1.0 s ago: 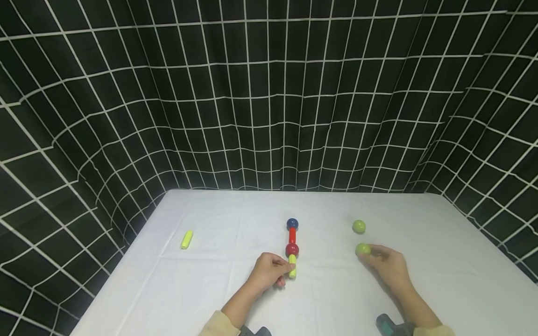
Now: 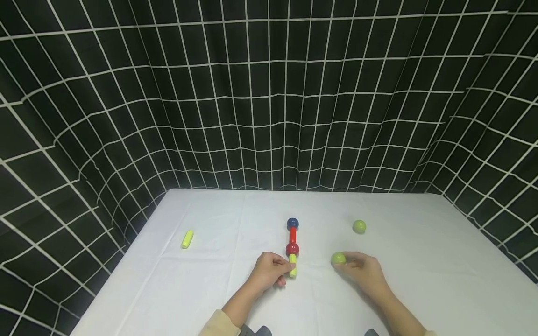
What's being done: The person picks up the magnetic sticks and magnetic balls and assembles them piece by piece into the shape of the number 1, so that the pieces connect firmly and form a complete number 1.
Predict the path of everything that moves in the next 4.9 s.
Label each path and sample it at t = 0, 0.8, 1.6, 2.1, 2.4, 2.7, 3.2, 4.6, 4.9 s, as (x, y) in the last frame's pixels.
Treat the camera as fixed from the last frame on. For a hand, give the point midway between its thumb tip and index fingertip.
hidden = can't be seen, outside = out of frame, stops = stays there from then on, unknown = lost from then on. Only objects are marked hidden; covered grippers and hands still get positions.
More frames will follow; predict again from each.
green magnetic ball: (338, 259) (318, 271) (304, 279) (301, 280) (301, 280) (296, 282) stops
left hand: (299, 267) (299, 267) (298, 268) (298, 267) (298, 267) (298, 268) (298, 267) (278, 269) (255, 267)
right hand: (345, 260) (323, 272) (309, 281) (306, 281) (304, 283) (301, 285) stops

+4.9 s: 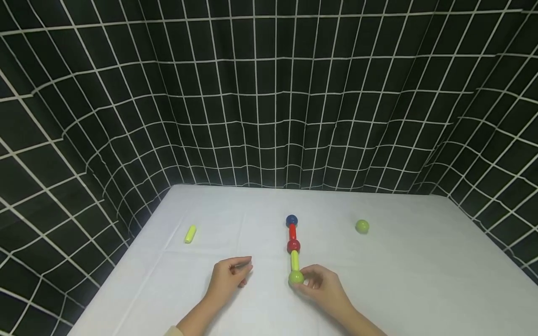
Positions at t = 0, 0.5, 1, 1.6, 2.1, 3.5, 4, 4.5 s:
green magnetic ball: (296, 279) (296, 279) (296, 279) (296, 278) (297, 279) (297, 277) (297, 274) (295, 267)
yellow-green magnetic stick: (190, 234) (190, 234) (190, 234) (190, 234) (190, 234) (189, 233) (198, 237) (205, 241)
left hand: (257, 265) (235, 260) (201, 252) (188, 244) (189, 238) (193, 234) (202, 238) (209, 243)
right hand: (301, 280) (301, 280) (301, 280) (301, 280) (302, 280) (302, 278) (301, 275) (300, 268)

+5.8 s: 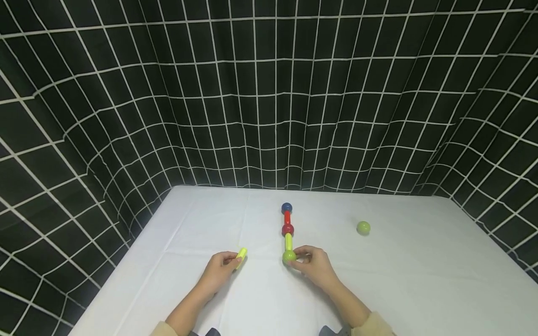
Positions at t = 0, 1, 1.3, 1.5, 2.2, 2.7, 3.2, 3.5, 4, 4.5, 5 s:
yellow-green magnetic stick: (240, 257) (272, 275) (281, 278) (285, 278) (289, 276) stops
left hand: (246, 258) (277, 274) (287, 277) (292, 278) (296, 277) stops
right hand: (296, 259) (297, 257) (297, 257) (296, 256) (296, 256) (296, 256) (296, 256) (302, 253) (338, 239) (356, 236) (371, 234)

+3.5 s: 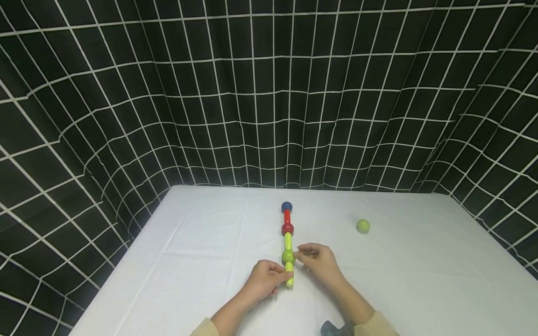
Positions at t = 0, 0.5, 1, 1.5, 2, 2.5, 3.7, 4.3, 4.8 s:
green magnetic ball: (363, 226) (363, 226) (363, 226) (363, 226) (364, 226) (363, 226) (342, 242) (318, 269) (302, 289)
right hand: (302, 252) (338, 238) (356, 235) (371, 232) (373, 227) (372, 227) (348, 244) (324, 269) (306, 290)

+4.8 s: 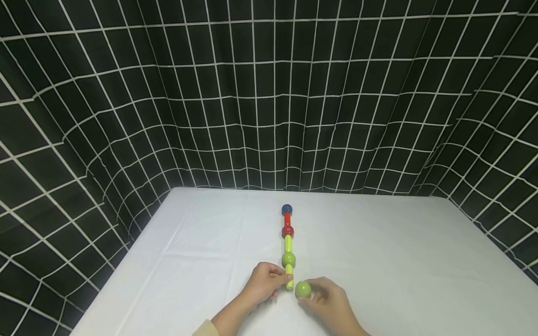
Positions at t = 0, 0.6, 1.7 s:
green magnetic ball: (303, 290) (297, 298) (290, 296)
right hand: (306, 292) (299, 299) (293, 299)

